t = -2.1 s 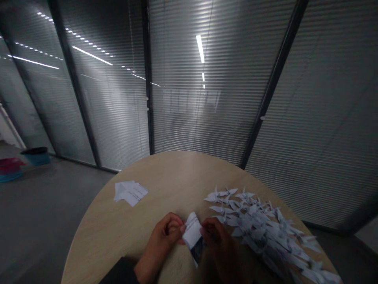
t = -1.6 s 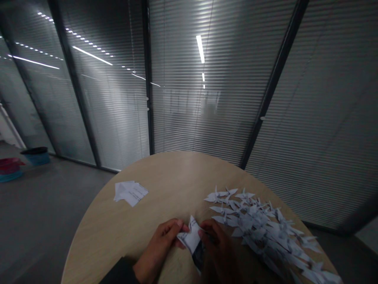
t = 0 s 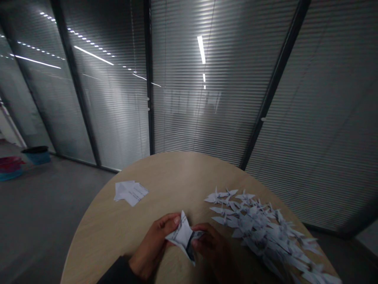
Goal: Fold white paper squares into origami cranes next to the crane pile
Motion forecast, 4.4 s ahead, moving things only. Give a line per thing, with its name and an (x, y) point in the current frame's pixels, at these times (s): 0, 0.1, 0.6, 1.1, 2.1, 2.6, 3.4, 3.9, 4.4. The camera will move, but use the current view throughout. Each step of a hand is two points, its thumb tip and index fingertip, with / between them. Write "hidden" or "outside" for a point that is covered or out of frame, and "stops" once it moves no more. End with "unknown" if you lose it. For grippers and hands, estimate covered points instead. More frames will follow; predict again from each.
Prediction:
partly folded white origami paper: (185, 236) (188, 230) (192, 226) (191, 229) (189, 225) stops
left hand: (182, 218)/(185, 220) (175, 210)/(181, 211) (190, 232)/(185, 219) (191, 232)/(186, 226) (183, 219)/(182, 203) (187, 229)/(184, 223) (191, 233)/(192, 225) (189, 231)/(191, 227) (188, 231)/(190, 227)
right hand: (194, 240)/(192, 231) (197, 235)/(196, 227) (198, 232)/(199, 225) (195, 235)/(197, 228) (202, 232)/(198, 230) (204, 231)/(199, 232) (202, 234)/(198, 232) (203, 233)/(200, 239) (201, 231)/(201, 240)

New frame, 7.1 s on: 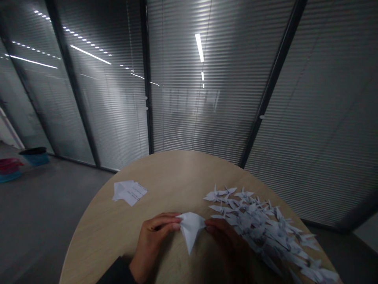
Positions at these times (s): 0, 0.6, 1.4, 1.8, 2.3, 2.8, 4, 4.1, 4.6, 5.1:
partly folded white origami paper: (191, 227) (189, 226) (191, 230) (196, 226) (196, 225) (195, 226) (189, 228) (188, 227) (184, 222) (184, 223)
left hand: (178, 225)/(180, 222) (180, 221)/(180, 220) (183, 225)/(176, 211) (181, 221)/(173, 207) (179, 222)/(177, 218) (178, 222)/(179, 222) (182, 224)/(183, 224) (181, 222)/(182, 223) (177, 216)/(177, 217) (176, 216)/(177, 218)
right hand: (214, 225)/(206, 227) (205, 228)/(202, 225) (201, 229)/(201, 232) (206, 225)/(205, 226) (207, 224)/(205, 226) (207, 225)/(204, 226) (199, 230)/(198, 227) (200, 230)/(198, 228) (204, 227)/(201, 226) (204, 228)/(200, 230)

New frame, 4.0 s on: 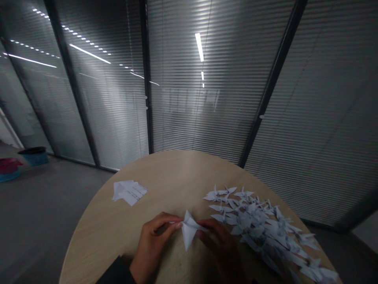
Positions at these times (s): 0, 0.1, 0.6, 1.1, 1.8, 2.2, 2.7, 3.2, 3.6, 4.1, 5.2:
partly folded white origami paper: (189, 228) (188, 227) (184, 222) (184, 223) (191, 230) (190, 231) (193, 226) (188, 225) (189, 220) (186, 224) (191, 224)
left hand: (182, 224)/(183, 224) (181, 222)/(182, 223) (177, 216)/(177, 217) (176, 216)/(177, 218) (184, 225)/(184, 223) (182, 225)/(183, 226) (174, 217)/(174, 214) (173, 212)/(168, 207) (170, 206)/(169, 200) (188, 230)/(181, 205) (186, 231)/(188, 212)
right hand: (199, 230)/(198, 227) (200, 230)/(198, 228) (204, 227)/(201, 225) (204, 228)/(200, 230) (202, 229)/(199, 230) (203, 230)/(199, 235) (205, 223)/(201, 227) (200, 227)/(197, 229) (200, 228)/(198, 232) (200, 226)/(202, 213) unknown

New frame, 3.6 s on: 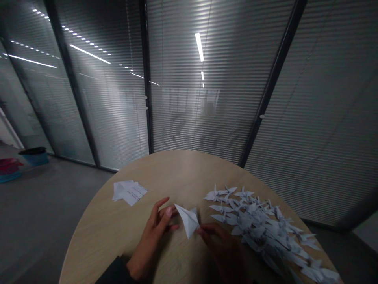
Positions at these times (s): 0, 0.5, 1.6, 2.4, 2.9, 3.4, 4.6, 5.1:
left hand: (169, 206)/(169, 200) (188, 230)/(181, 205) (186, 231)/(188, 212) (183, 225)/(187, 211) (182, 224)/(184, 209) (186, 230)/(187, 212) (181, 223)/(184, 217) (179, 223)/(185, 211)
right hand: (200, 228)/(198, 232) (200, 226)/(202, 213) unknown

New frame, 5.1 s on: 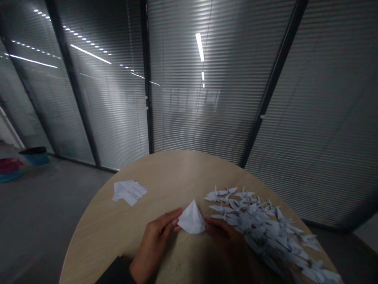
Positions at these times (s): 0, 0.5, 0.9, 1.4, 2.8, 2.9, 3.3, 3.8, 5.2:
partly folded white origami paper: (192, 220) (192, 222) (189, 223) (189, 228) (191, 235) (191, 234) (187, 225) (190, 228) (190, 231)
left hand: (179, 223)/(185, 212) (183, 231)/(189, 224) (181, 223)/(183, 220) (181, 224)/(181, 223) (183, 228)/(186, 232) (182, 226)/(184, 232) (177, 218)/(178, 221) (181, 221)/(177, 214) (183, 228)/(183, 222)

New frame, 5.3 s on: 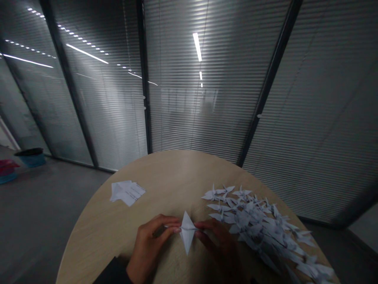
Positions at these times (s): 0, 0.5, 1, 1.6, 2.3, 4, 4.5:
partly folded white origami paper: (187, 230) (188, 231) (183, 237) (179, 232) (178, 232) (189, 232) (191, 230)
left hand: (179, 227)/(180, 223) (179, 227)/(183, 225) (191, 241)/(196, 232) (183, 233)/(188, 232) (183, 231)/(187, 232) (181, 226)/(183, 229) (182, 226)/(183, 222)
right hand: (199, 229)/(195, 229) (201, 229)/(195, 232) (194, 237)/(192, 232) (197, 234)/(191, 235) (197, 232)/(195, 236) (202, 229)/(196, 235) (201, 226)/(199, 232)

